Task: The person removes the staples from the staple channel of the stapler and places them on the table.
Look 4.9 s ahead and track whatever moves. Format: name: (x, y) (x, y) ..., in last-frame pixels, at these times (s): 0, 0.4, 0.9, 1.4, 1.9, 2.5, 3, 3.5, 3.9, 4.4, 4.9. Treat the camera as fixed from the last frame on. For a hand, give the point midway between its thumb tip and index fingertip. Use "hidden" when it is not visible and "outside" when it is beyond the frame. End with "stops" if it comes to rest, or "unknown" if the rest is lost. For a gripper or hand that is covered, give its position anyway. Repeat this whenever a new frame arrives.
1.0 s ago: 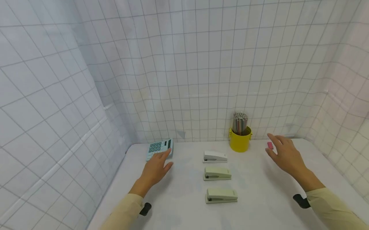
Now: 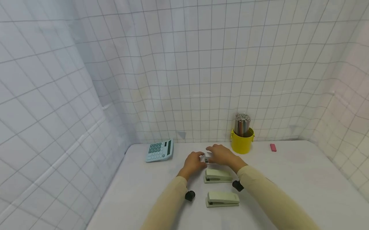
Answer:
white stapler: (208, 159) (205, 157) (207, 157) (216, 159) (221, 159) (221, 159) (220, 159) (213, 159) (212, 160) stops
right hand: (202, 155) (199, 157) (200, 154) (215, 146) (234, 148) (244, 156) (222, 150) (209, 158) (207, 158) stops

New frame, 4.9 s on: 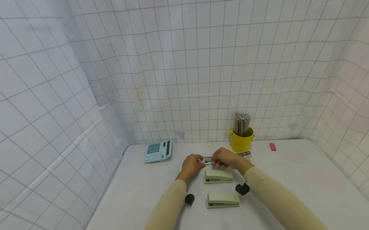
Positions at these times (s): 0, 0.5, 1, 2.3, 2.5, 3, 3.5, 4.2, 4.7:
white stapler: (210, 160) (210, 161) (208, 161) (220, 160) stops
strip of silver staples: (209, 158) (209, 158) (208, 157) (241, 154) (247, 163) (247, 168) stops
left hand: (198, 162) (198, 162) (198, 162) (198, 162) (197, 162) (198, 162) (198, 162) (196, 169) (201, 179)
right hand: (206, 160) (206, 157) (203, 157) (235, 156) (241, 162) (241, 166) (243, 167) (233, 165) (207, 168)

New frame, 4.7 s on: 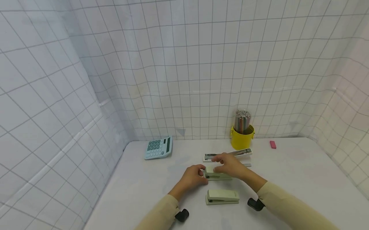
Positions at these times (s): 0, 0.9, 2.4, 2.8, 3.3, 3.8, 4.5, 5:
pale green stapler: (216, 174) (209, 171) (222, 175) (223, 175) (223, 175) (223, 174) (215, 176) (212, 177)
right hand: (207, 165) (199, 172) (231, 159) (244, 163) (248, 168) (232, 160) (212, 175) (207, 176)

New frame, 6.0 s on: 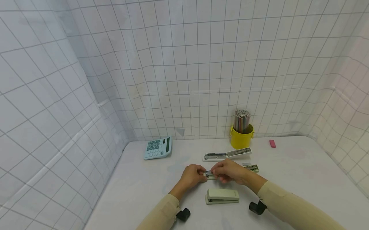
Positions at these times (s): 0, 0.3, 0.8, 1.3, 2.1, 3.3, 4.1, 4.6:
pale green stapler: (212, 177) (210, 177) (209, 177) (215, 176) (221, 175) stops
strip of silver staples: (209, 172) (208, 172) (208, 169) (211, 168) (253, 173) (253, 184) hidden hidden
left hand: (201, 176) (201, 176) (201, 176) (201, 176) (197, 174) (196, 193) (201, 198) (203, 200)
right hand: (206, 172) (203, 172) (200, 172) (206, 167) (248, 173) (249, 185) (223, 179) (213, 184)

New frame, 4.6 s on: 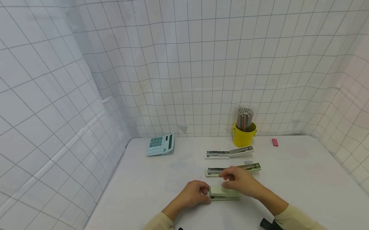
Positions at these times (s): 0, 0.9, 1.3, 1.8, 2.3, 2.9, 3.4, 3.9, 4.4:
pale green stapler: (224, 194) (215, 191) (215, 191) (219, 191) (226, 194) (229, 195) (229, 195) (229, 194) (223, 195)
right hand: (215, 180) (204, 193) (204, 192) (209, 186) (226, 180) (250, 183) (259, 190) (254, 179) (219, 193)

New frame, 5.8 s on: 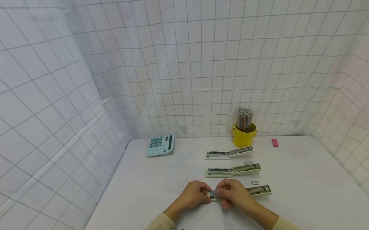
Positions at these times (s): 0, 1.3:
pale green stapler: (216, 198) (228, 195)
strip of silver staples: (214, 192) (235, 182)
right hand: (210, 191) (227, 181)

